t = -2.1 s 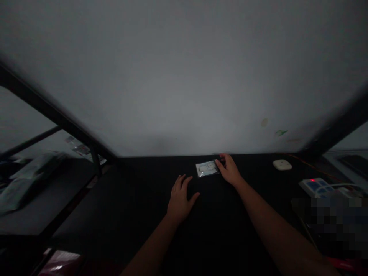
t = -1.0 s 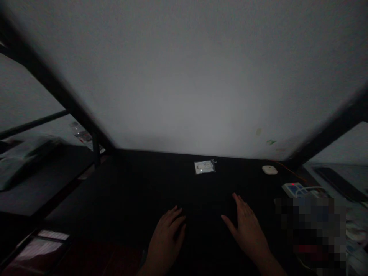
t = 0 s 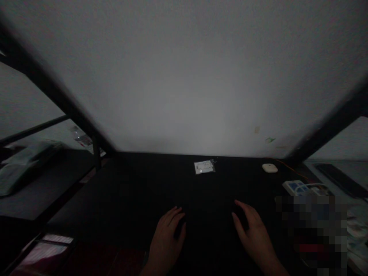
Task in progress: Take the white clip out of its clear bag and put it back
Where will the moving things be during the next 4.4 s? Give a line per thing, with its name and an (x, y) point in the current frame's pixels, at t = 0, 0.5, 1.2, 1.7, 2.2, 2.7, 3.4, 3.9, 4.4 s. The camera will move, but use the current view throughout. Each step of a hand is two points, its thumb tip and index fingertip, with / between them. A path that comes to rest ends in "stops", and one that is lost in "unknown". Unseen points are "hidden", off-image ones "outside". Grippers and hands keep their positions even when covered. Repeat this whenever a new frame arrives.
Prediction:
left hand: (183, 224)/(185, 214) (187, 212)/(186, 196) (203, 175)/(200, 160) (203, 175)/(201, 162) (201, 169)/(201, 162) (201, 163)/(201, 163) (201, 161)/(202, 164) (201, 162)/(202, 164) (202, 165)/(202, 161)
right hand: (234, 213)/(234, 202) (234, 209)/(234, 198) (216, 174)/(214, 163) (212, 170)/(209, 161) (211, 166)/(208, 161) (209, 166)/(211, 156) (214, 162)/(212, 165) (216, 165)/(213, 166) (214, 161)/(210, 162)

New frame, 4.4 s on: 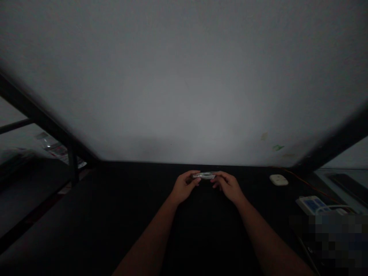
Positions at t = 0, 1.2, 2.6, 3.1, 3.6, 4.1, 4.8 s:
left hand: (201, 179)/(200, 172) (199, 177)/(197, 170) (204, 180)/(204, 176) (202, 179)/(201, 173) (200, 178)/(200, 172) (201, 176)/(200, 185) (201, 176)/(201, 179)
right hand: (215, 174)/(210, 174) (208, 185)/(208, 184) (215, 174)/(212, 169) (216, 176)/(213, 170) (216, 175)/(215, 172) (213, 175)/(216, 181) (213, 177)/(212, 176)

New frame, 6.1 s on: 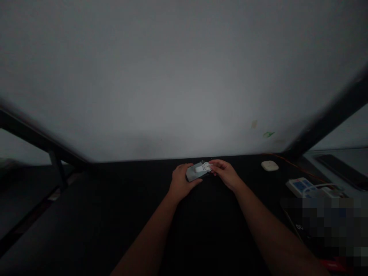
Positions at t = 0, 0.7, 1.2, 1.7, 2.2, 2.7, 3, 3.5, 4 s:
white clip: (203, 167) (210, 161) (202, 171) (201, 170) hidden hidden hidden hidden hidden
left hand: (199, 179)/(194, 165) (195, 172)/(189, 163) (201, 179)/(197, 166) (198, 175)/(198, 168) (197, 172)/(195, 168) (199, 173)/(197, 170) (200, 172)/(197, 171) (199, 172)/(198, 172) (197, 172)/(195, 168)
right hand: (209, 166)/(208, 163) (217, 158)/(216, 157) (208, 168)/(206, 167) (209, 165)/(211, 161) (209, 166)/(208, 165) (207, 167)/(204, 168) (208, 165)/(205, 169) (208, 166)/(204, 167) (207, 165)/(204, 164)

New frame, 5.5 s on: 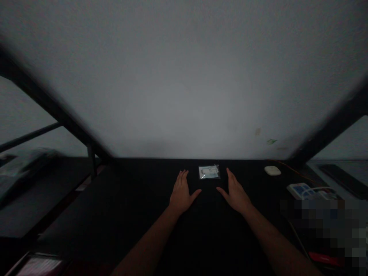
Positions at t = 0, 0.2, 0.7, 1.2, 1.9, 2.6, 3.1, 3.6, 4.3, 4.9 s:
left hand: (199, 187)/(188, 170) (195, 194)/(183, 176) (189, 203)/(177, 185) (183, 216)/(173, 199) (184, 213)/(173, 195) (208, 184)/(195, 165) (206, 175)/(204, 166) (206, 169)/(205, 170) (205, 166)/(203, 168) (206, 167)/(204, 166)
right hand: (219, 185)/(226, 167) (224, 193)/(232, 177) (231, 203)/(240, 184) (233, 208)/(241, 188) (234, 208)/(242, 188) (216, 184)/(225, 167) (216, 174)/(214, 165) (218, 167)/(217, 162) (222, 166)/(220, 168) (219, 168)/(214, 166)

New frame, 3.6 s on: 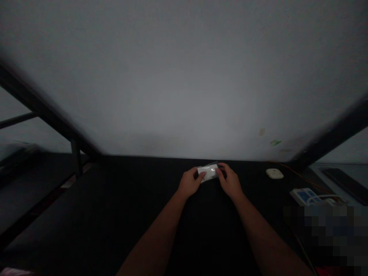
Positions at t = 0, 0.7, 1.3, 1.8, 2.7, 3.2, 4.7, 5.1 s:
clear plastic bag with card insert: (208, 172) (206, 173) (205, 171) (208, 172) (209, 173) (202, 166) (206, 173) (208, 172)
white clip: hidden hidden hidden (208, 170) (209, 174) (227, 161) (210, 168) (211, 171)
left hand: (204, 172)/(203, 172) (203, 168)/(201, 170) (204, 170)/(202, 168) (202, 168)/(198, 164) (203, 168)/(199, 170) (193, 162)/(187, 161) (203, 170)/(203, 165) (204, 167)/(204, 175)
right hand: (217, 169)/(216, 164) (221, 168)/(219, 170) (218, 170)/(213, 168) (215, 171)/(214, 166) (214, 174)/(215, 172) (233, 162)/(235, 162) (218, 170)/(215, 163) (217, 168)/(217, 173)

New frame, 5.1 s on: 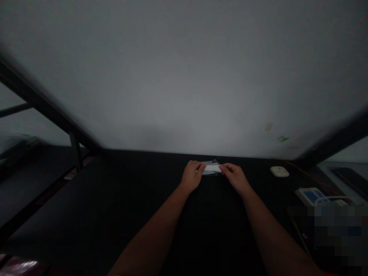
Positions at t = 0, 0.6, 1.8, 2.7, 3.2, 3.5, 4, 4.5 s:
clear plastic bag with card insert: (209, 168) (208, 166) (207, 169) (201, 162) (209, 169) (211, 168) (208, 167) (208, 169)
white clip: (212, 168) (212, 170) (212, 165) (221, 158) (211, 169) (212, 168) hidden hidden
left hand: (205, 163)/(205, 171) (204, 162)/(204, 174) (206, 170)/(205, 163) (206, 167)/(195, 163) (212, 173)/(207, 167) (210, 175)/(208, 164) (206, 164)/(203, 165) (209, 165)/(203, 166)
right hand: (218, 165)/(218, 170) (217, 165)/(221, 175) (220, 165)/(217, 161) (229, 159)/(228, 156) (216, 168)/(215, 167) (220, 164)/(216, 163) (226, 159)/(220, 161) (216, 166)/(212, 166)

